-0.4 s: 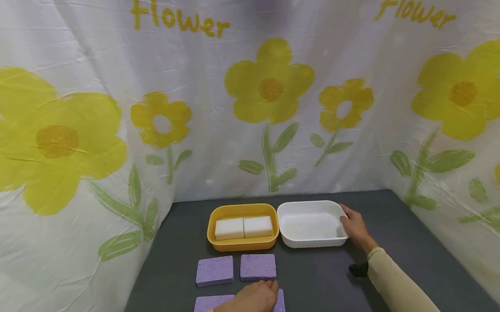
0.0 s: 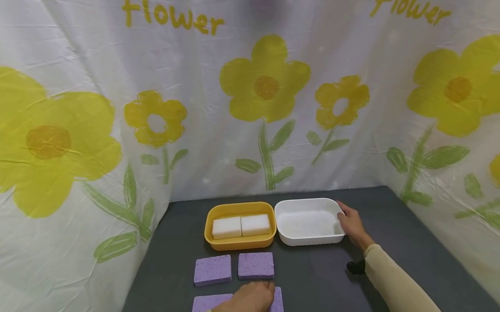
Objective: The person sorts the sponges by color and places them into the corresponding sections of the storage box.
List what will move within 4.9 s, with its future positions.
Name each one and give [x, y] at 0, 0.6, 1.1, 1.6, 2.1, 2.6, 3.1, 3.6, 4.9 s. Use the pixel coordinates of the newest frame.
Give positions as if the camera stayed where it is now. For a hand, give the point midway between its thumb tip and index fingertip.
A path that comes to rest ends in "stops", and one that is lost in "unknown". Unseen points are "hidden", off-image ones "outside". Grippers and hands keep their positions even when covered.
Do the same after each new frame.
purple sponge: [276, 301] [279, 282] [283, 262] [302, 229] [315, 218] [327, 221] [329, 222] [331, 224] [323, 226]

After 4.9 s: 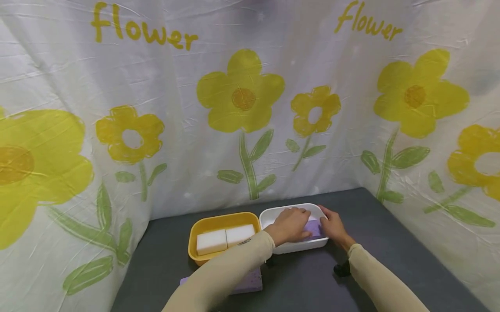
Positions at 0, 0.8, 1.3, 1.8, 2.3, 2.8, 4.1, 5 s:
purple sponge: [249, 282] [249, 282] [251, 279] [252, 277] [251, 278] [251, 278] [264, 265] [282, 238]
left hand: [304, 226] [284, 256] [265, 273] [248, 283] [243, 280] [241, 278] [254, 267] [272, 240]

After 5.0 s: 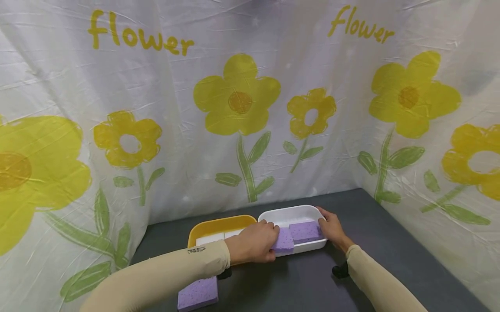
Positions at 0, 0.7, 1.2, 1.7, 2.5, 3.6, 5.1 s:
purple sponge: [280, 239] [300, 225] [309, 226] [312, 228] [311, 228] [305, 229] [305, 229]
left hand: [271, 242] [289, 231] [297, 234] [300, 233] [302, 230] [292, 226] [257, 278]

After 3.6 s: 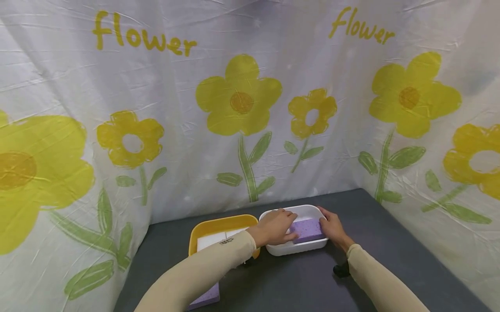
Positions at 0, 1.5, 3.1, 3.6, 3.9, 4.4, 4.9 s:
purple sponge: hidden hidden hidden hidden hidden [232, 302] [243, 271]
left hand: [293, 226] [258, 277] unknown

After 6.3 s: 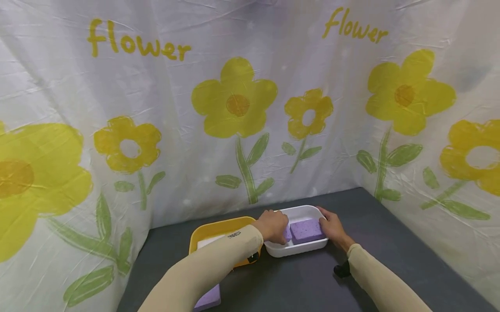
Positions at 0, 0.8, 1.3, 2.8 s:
left hand: [278, 235] [281, 237] [281, 237] [267, 234]

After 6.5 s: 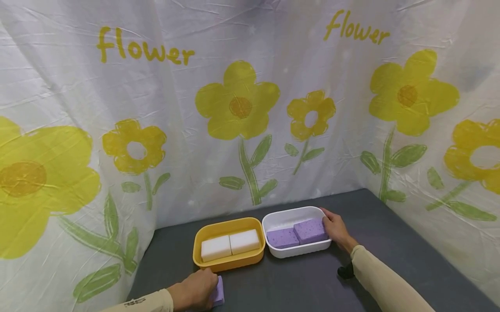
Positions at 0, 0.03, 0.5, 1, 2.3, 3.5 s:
purple sponge: [213, 291] [213, 291] [214, 293] [221, 291] [264, 240] [284, 233]
left hand: [207, 296] [207, 296] [206, 298] [214, 294] [260, 242] [277, 233]

